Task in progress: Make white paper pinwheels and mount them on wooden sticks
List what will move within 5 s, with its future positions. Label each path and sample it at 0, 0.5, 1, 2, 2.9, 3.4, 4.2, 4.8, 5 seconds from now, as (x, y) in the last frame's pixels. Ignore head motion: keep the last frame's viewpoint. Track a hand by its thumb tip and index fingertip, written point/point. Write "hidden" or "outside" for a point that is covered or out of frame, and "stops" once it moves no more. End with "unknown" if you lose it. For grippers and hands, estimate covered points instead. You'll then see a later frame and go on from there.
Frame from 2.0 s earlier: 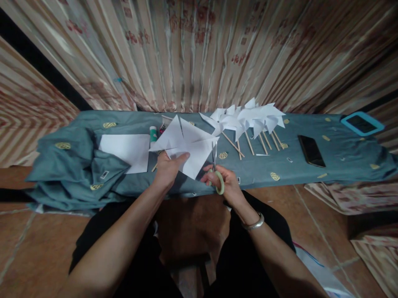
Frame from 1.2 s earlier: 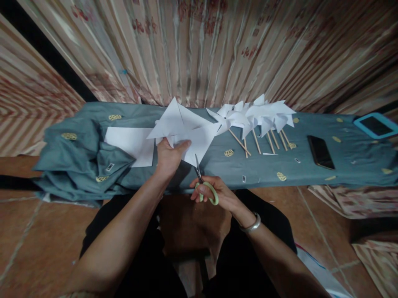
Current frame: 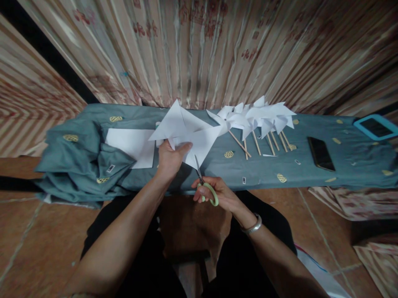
white paper square with diagonal slits: (185, 135) (185, 135) (184, 134) (188, 137) (189, 140) (190, 143) stops
left hand: (192, 144)/(186, 139) (192, 144)/(185, 138) (190, 143)/(184, 138) (193, 146)/(189, 142) (196, 151)/(191, 145) (197, 152)/(191, 147) (199, 156)/(192, 149) stops
right hand: (196, 188)/(194, 192) (194, 189)/(195, 192) (193, 189)/(194, 189) (193, 186)/(194, 187) (194, 185)/(196, 186) (194, 186)/(198, 181) (195, 184)/(194, 176) stops

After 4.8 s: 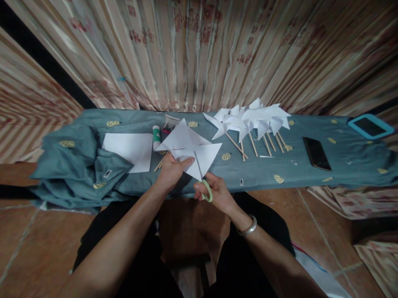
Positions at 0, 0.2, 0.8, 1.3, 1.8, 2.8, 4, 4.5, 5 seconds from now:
white paper square with diagonal slits: (190, 148) (189, 148) (188, 149) (196, 157) (193, 161) stops
green-handled scissors: (203, 180) (203, 179) (205, 183) (238, 163) (234, 160) hidden (239, 162) stops
green and white glue stick: (156, 134) (156, 134) (156, 134) (156, 134) (156, 134) (166, 154) (213, 155) (227, 154) (214, 151)
white glue stick cap: (156, 145) (156, 145) (156, 145) (156, 145) (156, 145) (153, 165) (153, 145) (160, 148) (160, 148)
left hand: (196, 159)/(189, 153) (196, 159)/(189, 153) (194, 157)/(187, 150) (197, 169)/(192, 158) (155, 153)/(151, 144) (151, 164)/(153, 158) (156, 150)/(155, 140) (191, 176)/(196, 163) (197, 182)/(199, 166)
right hand: (192, 186)/(191, 178) (191, 186)/(191, 179) (198, 201)/(203, 193) (242, 171)/(244, 162) (236, 162)/(239, 154) (208, 169)/(209, 160) (217, 150)/(216, 155) (225, 149)/(225, 154) unknown

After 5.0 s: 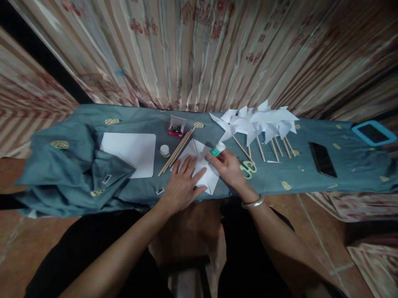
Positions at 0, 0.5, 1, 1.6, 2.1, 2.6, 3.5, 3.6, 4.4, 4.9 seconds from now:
green and white glue stick: (223, 156) (211, 152) (206, 152) (205, 157) (207, 159) (210, 159) (209, 154) (209, 153) (207, 159) (230, 148)

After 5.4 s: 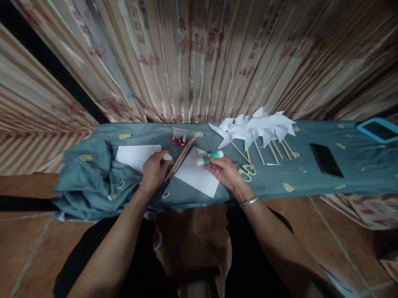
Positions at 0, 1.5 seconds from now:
green and white glue stick: (210, 158) (180, 157)
right hand: (208, 158)/(209, 157) (200, 166)/(199, 159)

